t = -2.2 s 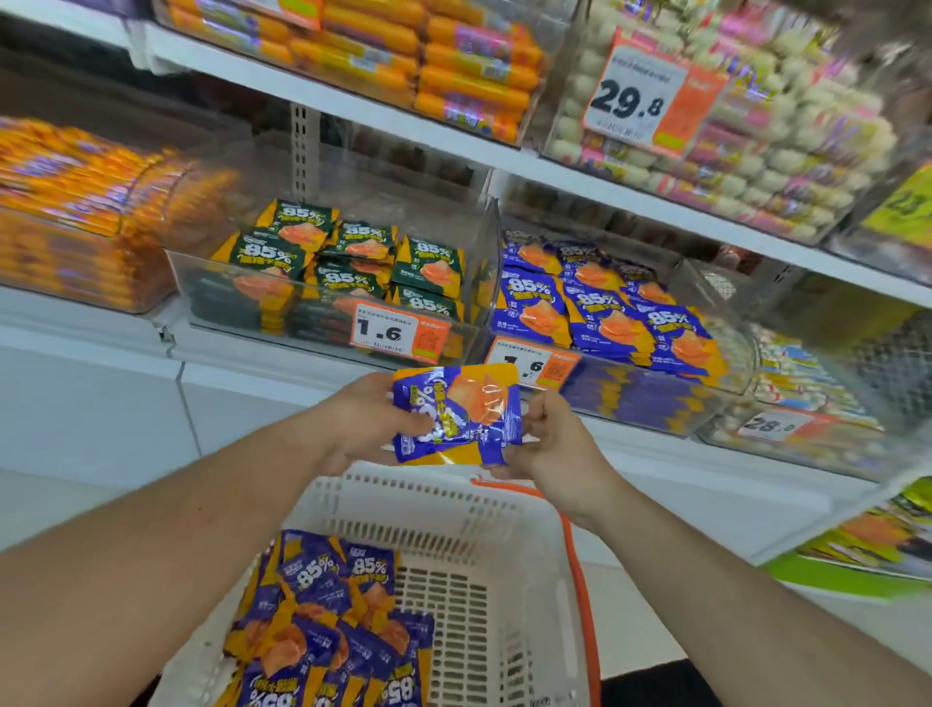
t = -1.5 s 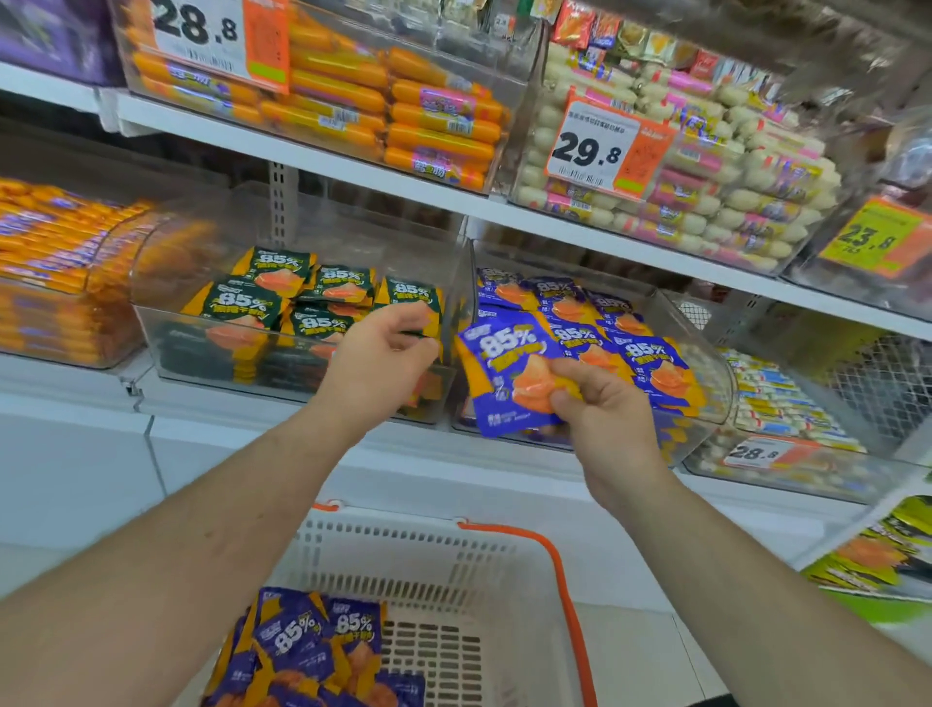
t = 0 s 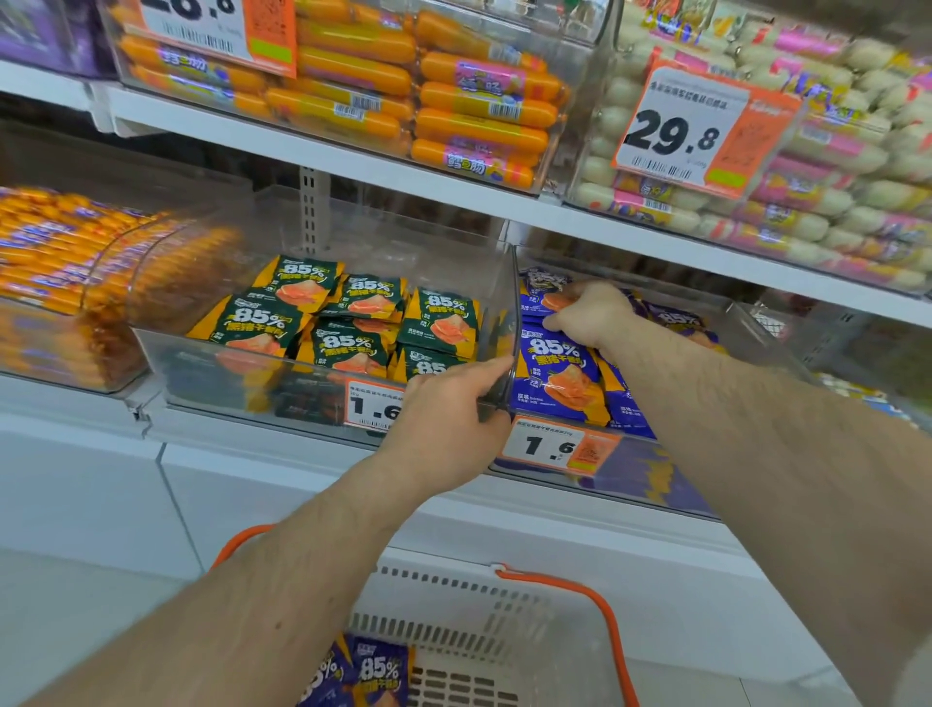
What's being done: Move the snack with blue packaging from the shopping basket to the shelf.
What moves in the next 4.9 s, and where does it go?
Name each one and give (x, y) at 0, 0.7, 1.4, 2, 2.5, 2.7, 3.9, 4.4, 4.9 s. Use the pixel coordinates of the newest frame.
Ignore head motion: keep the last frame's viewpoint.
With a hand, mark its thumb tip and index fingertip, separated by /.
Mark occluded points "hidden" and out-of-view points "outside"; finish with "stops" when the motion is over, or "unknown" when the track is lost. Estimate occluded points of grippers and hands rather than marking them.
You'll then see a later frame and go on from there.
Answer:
blue and yellow snack packet: outside outside outside (455, 593) (518, 536) (547, 534) (627, 309) stops
left hand: (505, 403)/(522, 350) (390, 630)/(399, 608) (390, 624)/(401, 613) (432, 582)/(412, 537) (489, 480)/(478, 421) (514, 467)/(509, 404) (551, 364)/(533, 319) (554, 365)/(536, 318) (478, 507)/(488, 480)
right hand: (540, 321)/(566, 301) (438, 629)/(434, 640) outside (529, 603)/(501, 583) (573, 525)/(588, 506) (599, 527)/(584, 483) (626, 331)/(645, 322) (632, 334)/(647, 320) (515, 497)/(517, 501)

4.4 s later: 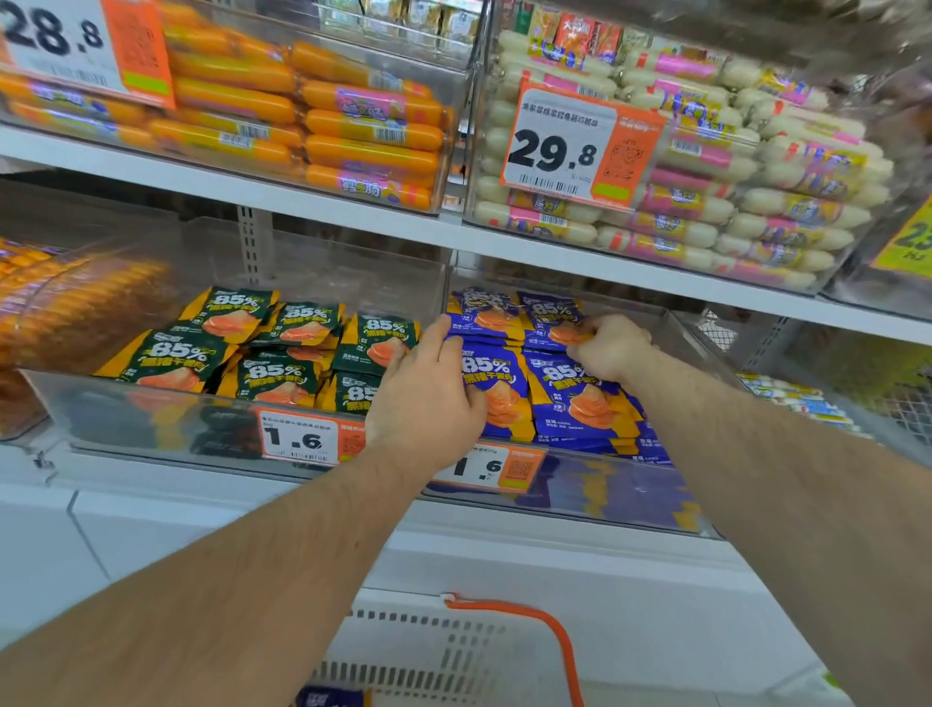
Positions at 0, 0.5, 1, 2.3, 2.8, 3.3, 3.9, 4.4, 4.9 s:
blue and yellow snack packet: outside outside outside (407, 602) (548, 460) (666, 336) (627, 338) stops
left hand: (477, 382)/(460, 336) (392, 536)/(409, 506) (297, 699)/(288, 705) (379, 596)/(379, 583) (481, 405)/(475, 377) (513, 379)/(478, 344) stops
right hand: (566, 347)/(583, 333) (433, 522)/(439, 526) outside (469, 605)/(495, 562) (598, 495)/(583, 440) (688, 364)/(692, 333) (588, 373)/(638, 368) (596, 359)/(650, 362) (595, 360)/(653, 367)

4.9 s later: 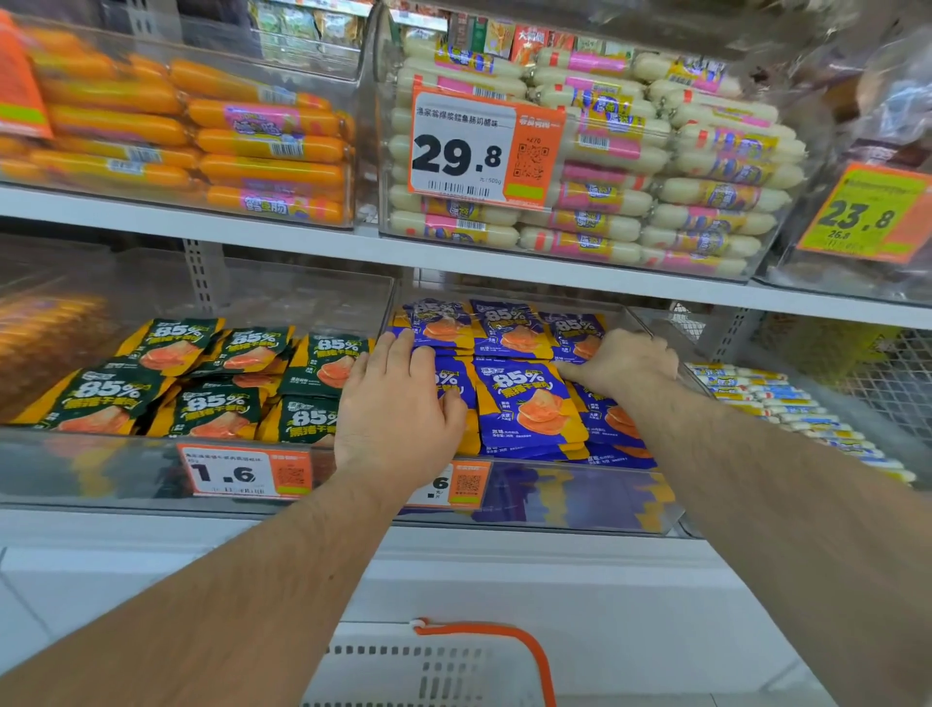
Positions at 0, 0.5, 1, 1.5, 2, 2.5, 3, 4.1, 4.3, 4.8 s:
blue and yellow snack packet: outside outside outside outside outside outside outside (309, 670) (303, 673) (456, 378)
left hand: (450, 387)/(421, 352) (450, 386)/(420, 352) (448, 390)/(421, 356) (449, 388)/(422, 353) (441, 477)/(449, 425) outside/(290, 680) outside (308, 636)/(321, 608) (308, 593)/(306, 532) (293, 488)/(302, 481)
right hand: (548, 364)/(609, 366) (577, 388)/(606, 374) (585, 408)/(601, 378) (580, 394)/(596, 370) (512, 399)/(516, 399) (348, 659)/(352, 693) outside (378, 687)/(378, 558) (397, 626)/(380, 548) (504, 398)/(509, 357)

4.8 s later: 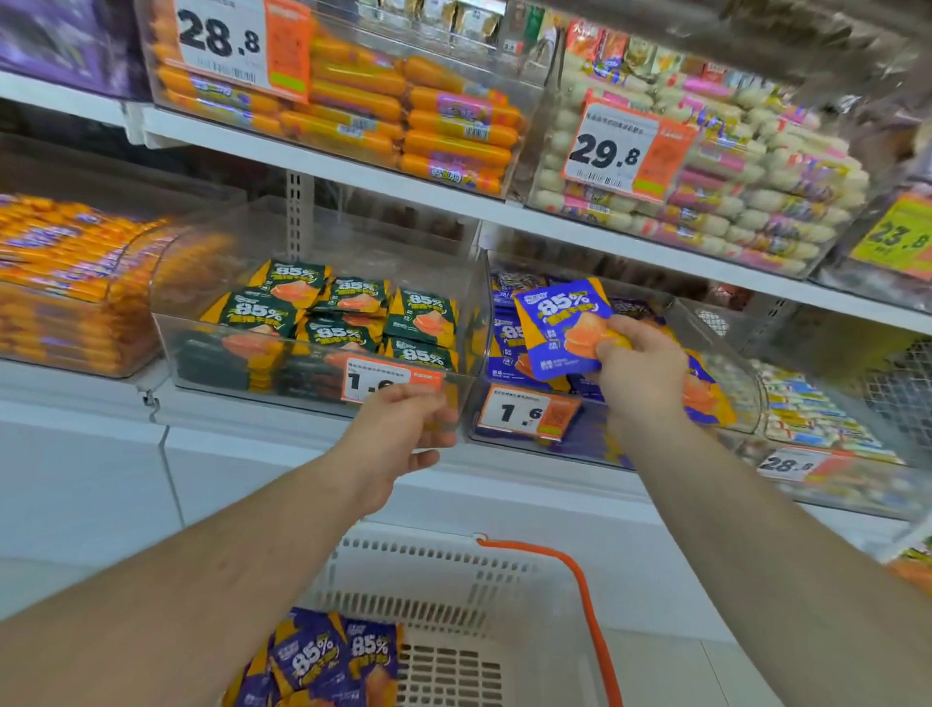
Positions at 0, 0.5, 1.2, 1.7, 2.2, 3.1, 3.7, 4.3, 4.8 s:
blue and yellow snack packet: (569, 328) (525, 344) stops
blue and yellow snack packet: hidden hidden hidden outside (335, 696) (465, 586) (564, 378) (661, 344) (631, 358)
left hand: (443, 395)/(446, 392) (451, 429)/(450, 418) (451, 447)/(453, 437) (386, 554)/(387, 536) (343, 621)/(351, 599) (454, 569)/(441, 563) (515, 393)/(517, 378) (572, 405)/(576, 371) (570, 420)/(586, 373)
right hand: (601, 349)/(604, 318) (531, 354)/(547, 341) (577, 365)/(560, 347) (430, 513)/(414, 515) outside/(352, 704) (441, 534)/(437, 527) (588, 376)/(618, 362) (678, 377)/(665, 335) (652, 374)/(638, 344)

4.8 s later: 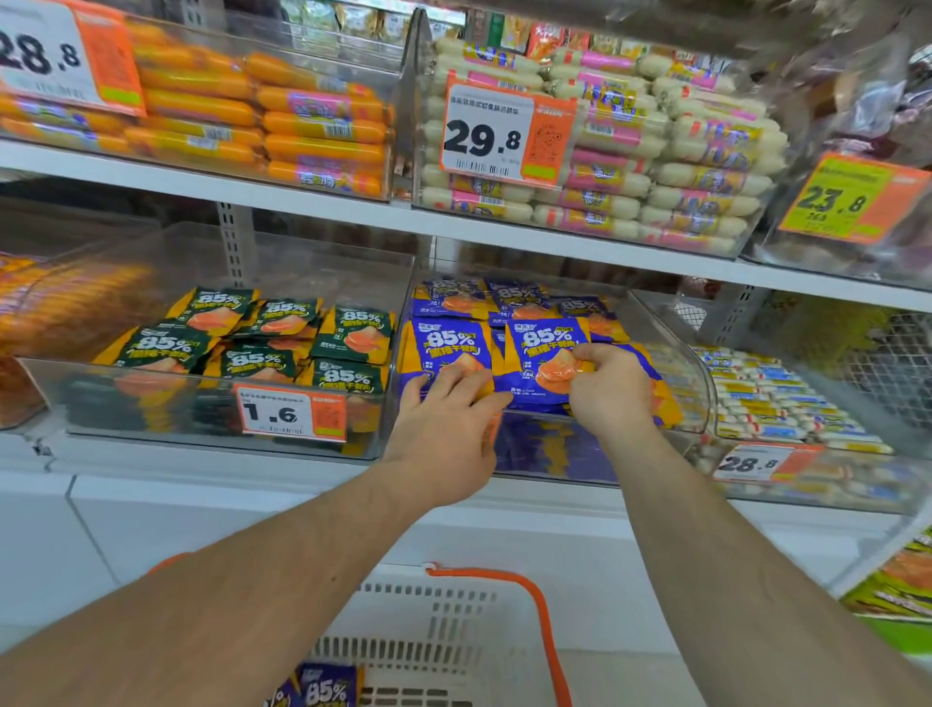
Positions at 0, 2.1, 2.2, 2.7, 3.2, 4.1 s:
blue and yellow snack packet: hidden outside outside (333, 681) (420, 534) (635, 353)
left hand: (494, 435)/(510, 381) (237, 663)/(233, 662) (241, 665)/(237, 666) (304, 625)/(317, 593) (381, 543)/(390, 549) (550, 455)/(566, 377)
right hand: (585, 376)/(572, 344) outside outside (355, 618)/(345, 623) (462, 459)/(470, 436) (684, 389)/(678, 345)

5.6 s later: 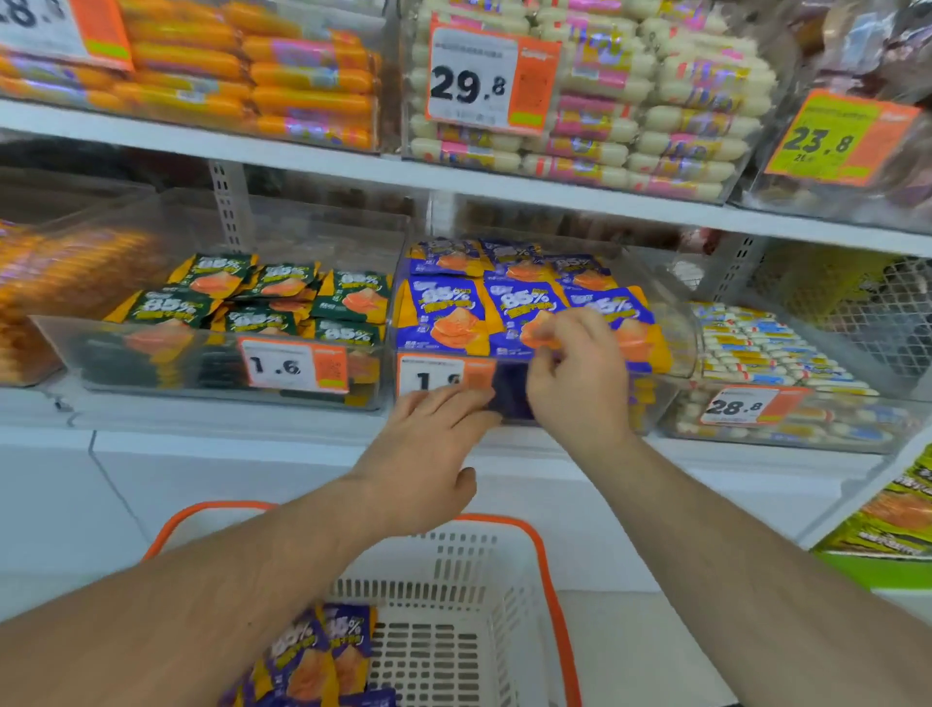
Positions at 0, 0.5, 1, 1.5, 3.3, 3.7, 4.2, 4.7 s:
blue and yellow snack packet: outside outside outside outside (435, 249) (438, 251) (422, 252) (422, 252)
left hand: (467, 477)/(491, 428) (275, 596)/(284, 590) (274, 613)/(265, 609) (294, 612)/(288, 608) (394, 282)/(394, 277) (395, 283)/(393, 276) (385, 297)/(390, 272) (270, 562)/(285, 554)
right hand: (549, 349)/(535, 336) (347, 653)/(356, 658) outside outside (449, 260)/(461, 258) (418, 270)/(466, 262) (422, 241)/(426, 247) (335, 559)/(332, 575)

